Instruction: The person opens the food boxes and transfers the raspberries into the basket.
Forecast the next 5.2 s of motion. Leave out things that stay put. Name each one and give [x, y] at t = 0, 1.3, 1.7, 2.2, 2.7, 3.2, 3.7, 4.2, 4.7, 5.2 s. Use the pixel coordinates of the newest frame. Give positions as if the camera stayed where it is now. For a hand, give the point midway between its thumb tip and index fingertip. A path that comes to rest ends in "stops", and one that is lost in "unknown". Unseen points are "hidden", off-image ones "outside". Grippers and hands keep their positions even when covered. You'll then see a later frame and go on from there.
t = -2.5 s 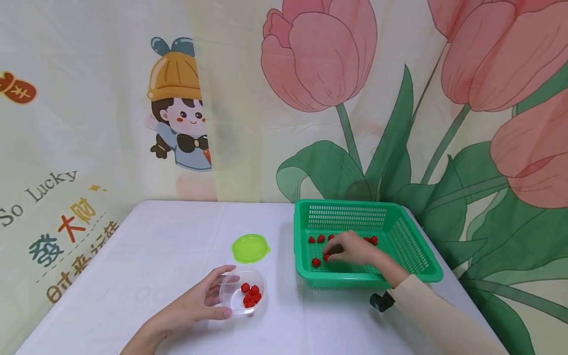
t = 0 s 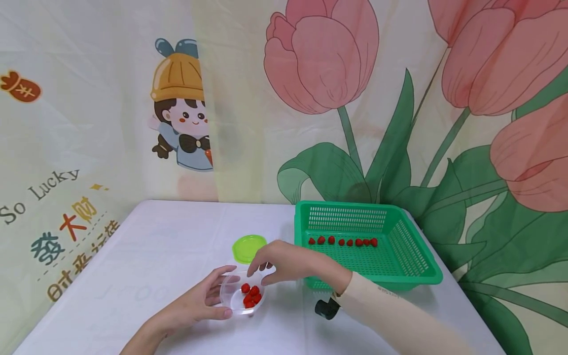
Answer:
red raspberry: [250, 304] [249, 302] [249, 300] [248, 301] [261, 279] [314, 251] [341, 256] [340, 261] stops
right hand: [242, 279] [234, 303] [235, 305] [234, 300] [248, 277] [299, 251] [326, 254] [325, 259] stops

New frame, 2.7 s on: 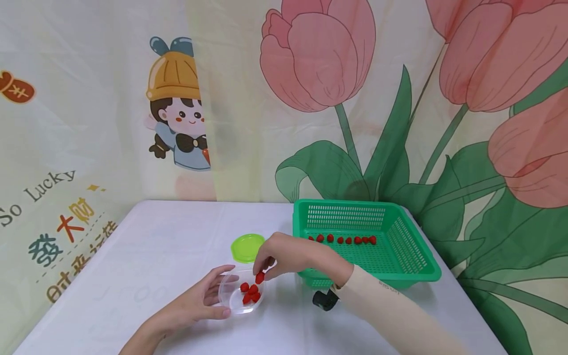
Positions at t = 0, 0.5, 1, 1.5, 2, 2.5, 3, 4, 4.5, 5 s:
red raspberry: [259, 278] [312, 250] [340, 254] [339, 259] stops
right hand: [247, 276] [297, 250] [324, 253] [323, 257] [323, 258] [324, 258] [314, 246] [240, 275] [232, 288] [232, 294]

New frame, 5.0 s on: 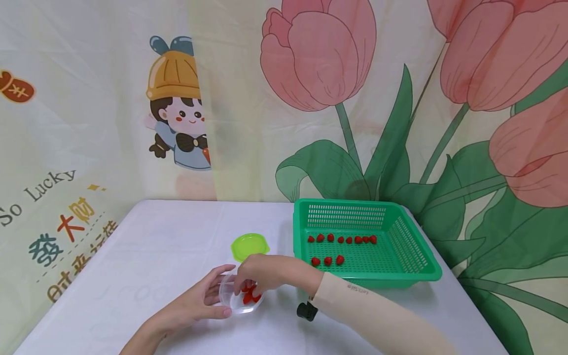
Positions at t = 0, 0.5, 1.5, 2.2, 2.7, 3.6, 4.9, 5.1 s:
right hand: [232, 293] [232, 297] [230, 297] [228, 303] [228, 305] [228, 304] [231, 307] [232, 307]

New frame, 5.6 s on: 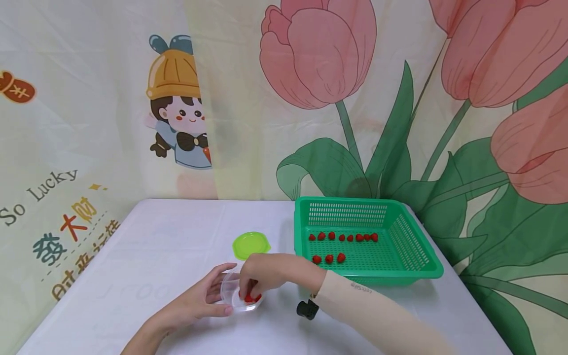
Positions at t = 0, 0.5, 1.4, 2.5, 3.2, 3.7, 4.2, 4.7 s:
red raspberry: [248, 298] [292, 256] [352, 252] [352, 256] stops
right hand: [235, 295] [278, 257] [335, 250] [336, 255] [325, 244] [275, 253] [238, 276] [226, 289]

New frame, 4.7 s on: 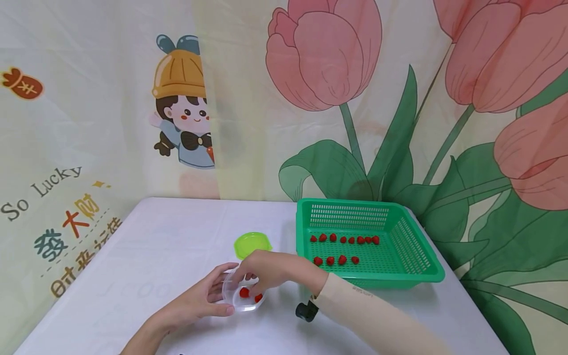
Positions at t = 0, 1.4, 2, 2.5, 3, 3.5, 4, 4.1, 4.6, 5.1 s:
red raspberry: [244, 293] [244, 294] [250, 287] [287, 257] [347, 241] [366, 250] [366, 257] stops
right hand: [228, 289] [228, 297] [237, 288] [272, 260] [329, 244] [350, 250] [349, 255] [349, 256] [349, 255] [321, 249]

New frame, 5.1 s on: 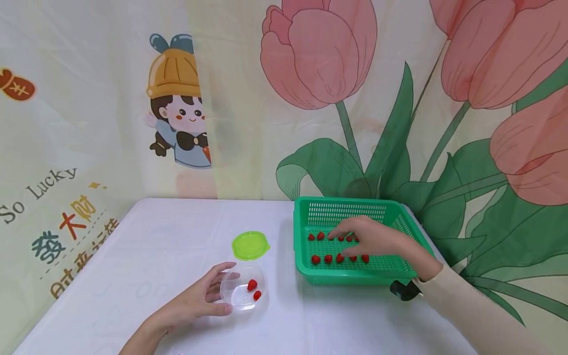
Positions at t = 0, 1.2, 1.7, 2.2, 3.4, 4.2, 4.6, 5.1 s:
right hand: [318, 247] [234, 281] [233, 287] [234, 292] [237, 299] stops

